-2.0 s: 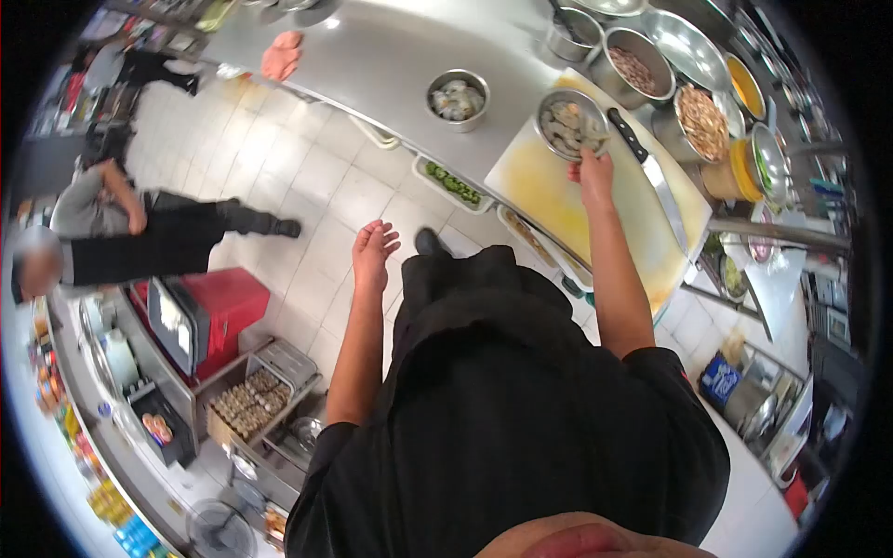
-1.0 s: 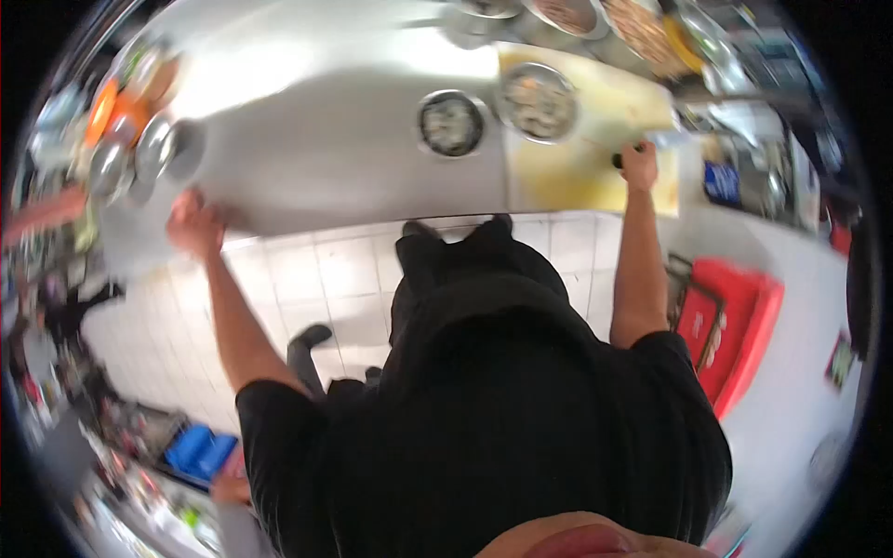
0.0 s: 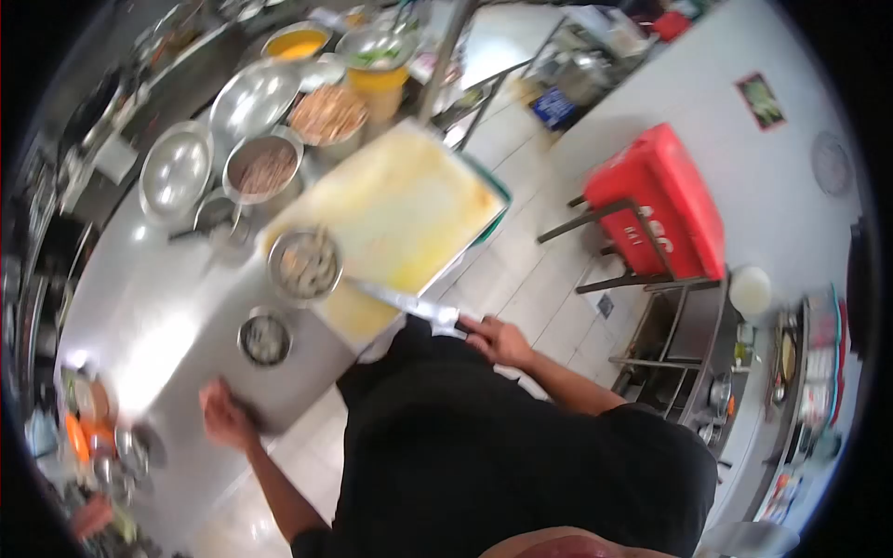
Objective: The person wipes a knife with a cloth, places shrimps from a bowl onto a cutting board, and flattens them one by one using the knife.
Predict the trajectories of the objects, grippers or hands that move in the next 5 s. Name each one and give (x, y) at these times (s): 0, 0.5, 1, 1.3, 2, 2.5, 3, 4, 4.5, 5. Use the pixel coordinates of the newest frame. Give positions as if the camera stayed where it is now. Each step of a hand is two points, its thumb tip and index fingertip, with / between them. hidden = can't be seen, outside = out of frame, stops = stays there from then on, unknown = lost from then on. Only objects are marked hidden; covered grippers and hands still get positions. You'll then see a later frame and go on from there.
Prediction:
large black-handled knife: (416, 306) (427, 258) (405, 256) (490, 200) (493, 197) (439, 269) (503, 180) (243, 419) (291, 425) (340, 331)
pink cloth: (218, 405) (235, 408) (242, 413) (244, 412) (249, 414) (250, 414) (257, 417) (271, 399) (237, 421) (242, 376)
left hand: (224, 394)/(217, 387) (240, 405)/(225, 402) (246, 412)/(228, 404) (251, 418)/(232, 405) (267, 418)/(241, 402) (262, 414)/(238, 411) (279, 411)/(248, 408) (271, 434)/(250, 415) (217, 446)/(213, 456) (263, 384)/(243, 371)
right hand: (473, 339)/(465, 316) (474, 300)/(468, 279) (445, 292)/(441, 270) (493, 231)/(498, 217) (497, 213)/(489, 210) (488, 302)/(481, 283) (508, 204)/(503, 206) (304, 405)/(290, 386) (335, 420)/(320, 405) (404, 377)/(402, 362)

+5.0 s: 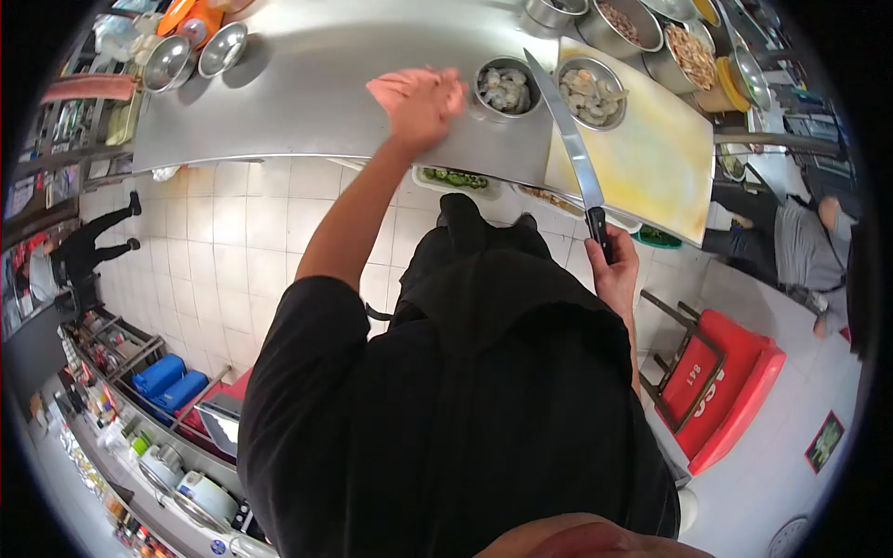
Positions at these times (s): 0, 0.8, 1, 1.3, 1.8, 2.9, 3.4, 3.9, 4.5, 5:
large black-handled knife: (578, 156) (673, 220) (693, 229) (696, 242) (693, 237) (670, 229) (672, 238) (670, 252) (681, 265) (680, 262)
pink cloth: (414, 92) (416, 118) (407, 111) stops
left hand: (451, 109)/(453, 83) (483, 98)/(474, 67) (614, 111)/(619, 87) (625, 102)/(628, 83) (629, 100)/(624, 84) (653, 196)/(659, 172) (648, 199)/(656, 176) (648, 199)/(653, 175) (653, 189)/(658, 170) (652, 187)/(657, 172)
right hand: (588, 240)/(598, 230) (662, 257)/(662, 250) (682, 261)/(682, 257) (690, 276)/(691, 268) (685, 272)/(685, 270) (672, 259)/(673, 232) (676, 266)/(677, 237) (672, 284)/(674, 253) (682, 301)/(686, 271) (680, 294)/(687, 264)

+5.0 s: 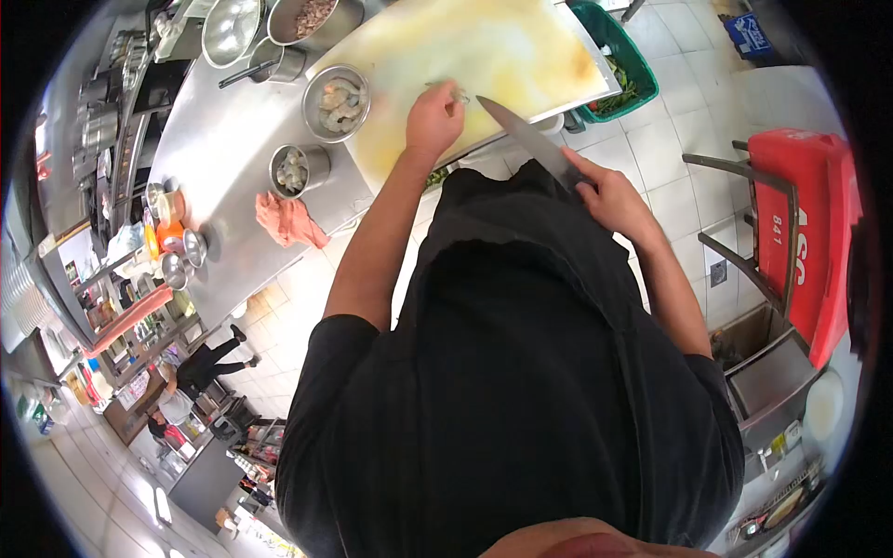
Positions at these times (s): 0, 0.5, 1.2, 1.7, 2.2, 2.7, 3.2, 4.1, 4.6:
large black-handled knife: (547, 153) (538, 139) (572, 115) (581, 134) (517, 141) (534, 107) (522, 106) (625, 80) (616, 76)
raw grey shrimp: (452, 92) (447, 89) (413, 109) (401, 131) stops
left hand: (461, 103)/(456, 83) (455, 103)/(453, 84) (411, 113)/(402, 92) (359, 148)/(349, 129) (337, 105)/(329, 85) (335, 100)/(327, 81) (335, 96)/(328, 78) (332, 96)/(326, 79) (375, 67)/(363, 50)
right hand: (582, 189)/(562, 147) (581, 179)/(563, 138) (595, 157)/(590, 120) (597, 157)/(588, 142) (565, 183)/(555, 158) (571, 147)/(565, 125) (557, 145)/(555, 124) (598, 101)/(624, 84) (591, 108)/(603, 93)

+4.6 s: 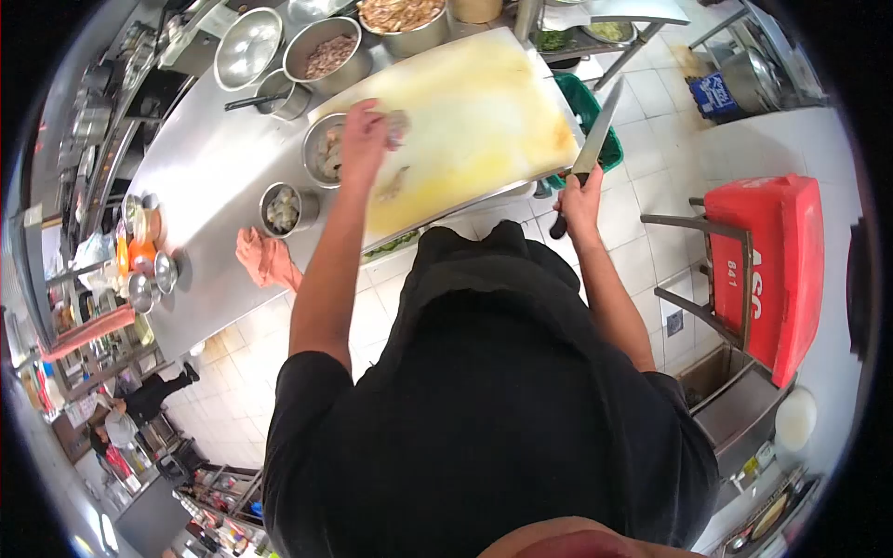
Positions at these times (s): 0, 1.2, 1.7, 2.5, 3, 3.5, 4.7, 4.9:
large black-handled knife: (592, 148) (502, 184) (506, 216) (511, 213) (521, 193) (533, 179) (566, 154) (602, 156)
raw grey shrimp: (392, 128) (441, 153) (444, 152) (448, 155) (447, 153) (422, 156) (366, 188) (367, 188)
left hand: (385, 121)/(375, 102) (455, 177)/(452, 150) (457, 177)/(450, 149) (446, 157)/(450, 143) (435, 150)/(436, 137) (409, 155)/(408, 139) (348, 200)/(343, 183) (352, 186)/(347, 169)
right hand: (567, 176)/(579, 162) (527, 212)/(515, 181) (534, 249)/(521, 214) (547, 249)/(534, 216) (550, 233)/(540, 198) (556, 216)/(552, 180) (574, 199)/(580, 183) (595, 162)/(600, 155)

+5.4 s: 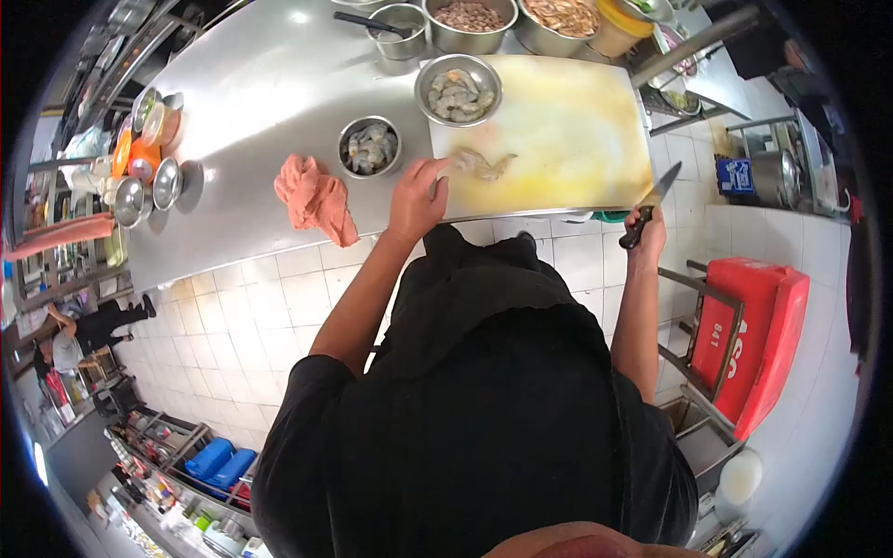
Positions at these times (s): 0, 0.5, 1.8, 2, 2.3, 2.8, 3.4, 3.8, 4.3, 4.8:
large black-handled knife: (652, 204) (649, 209) (614, 201) (610, 206) (606, 210) (611, 217) (608, 215) (604, 230) (620, 236) (615, 227)
left hand: (443, 179)/(445, 161) (479, 108)/(477, 87) (559, 160)/(565, 148) (569, 170)/(568, 156) (571, 174)/(571, 151) (567, 179)/(566, 153) (568, 176)/(566, 151) (566, 177)/(564, 153) (568, 172)/(571, 147) (559, 161)/(564, 145)
right hand: (657, 202)/(646, 200) (639, 210)/(641, 208) (620, 236)/(624, 207) (620, 238)/(620, 209) (619, 241)/(616, 214) (626, 244)/(619, 216) (622, 237)/(616, 210) (617, 258)/(619, 226) (634, 268)/(631, 238) (630, 257)/(627, 230)

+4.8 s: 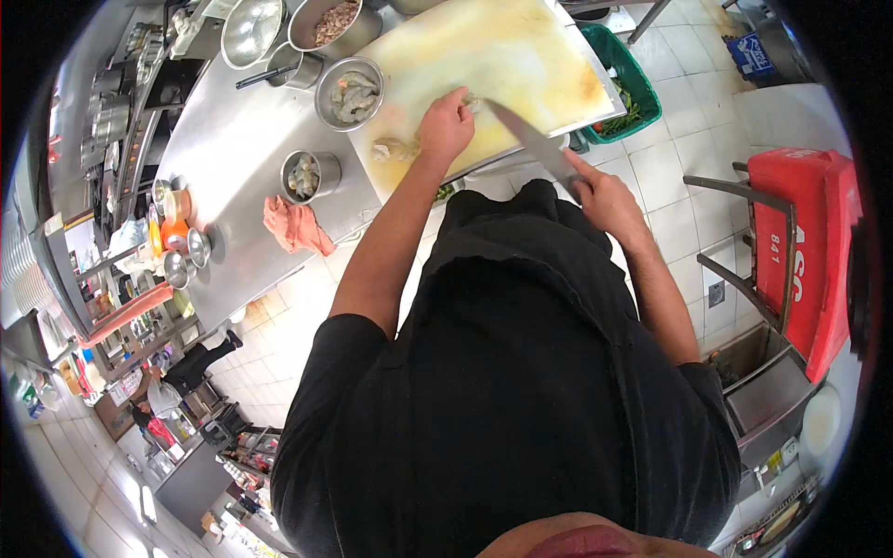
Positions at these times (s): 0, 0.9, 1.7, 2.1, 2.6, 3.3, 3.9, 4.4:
large black-handled knife: (548, 155) (545, 138) (512, 136) (523, 147) (528, 147) (542, 145) (532, 160) (581, 105)
raw grey shrimp: (470, 105) (458, 99) (389, 134) stops
raw grey shrimp: hidden hidden hidden hidden hidden (406, 65) (446, 93) (448, 93)
left hand: (465, 110)/(465, 92) (447, 99)/(445, 83) (347, 107)/(338, 88) (348, 82)/(340, 70) (357, 85)/(348, 79) (406, 68)/(398, 62) (445, 103)/(441, 93) (449, 104)/(447, 92)
right hand: (580, 184)/(567, 153) (579, 170)/(568, 135) (551, 170)/(543, 132) (560, 184)/(556, 149) (561, 184)/(559, 153) (570, 179)/(573, 162) (566, 196)/(567, 181) (599, 143)/(604, 129)

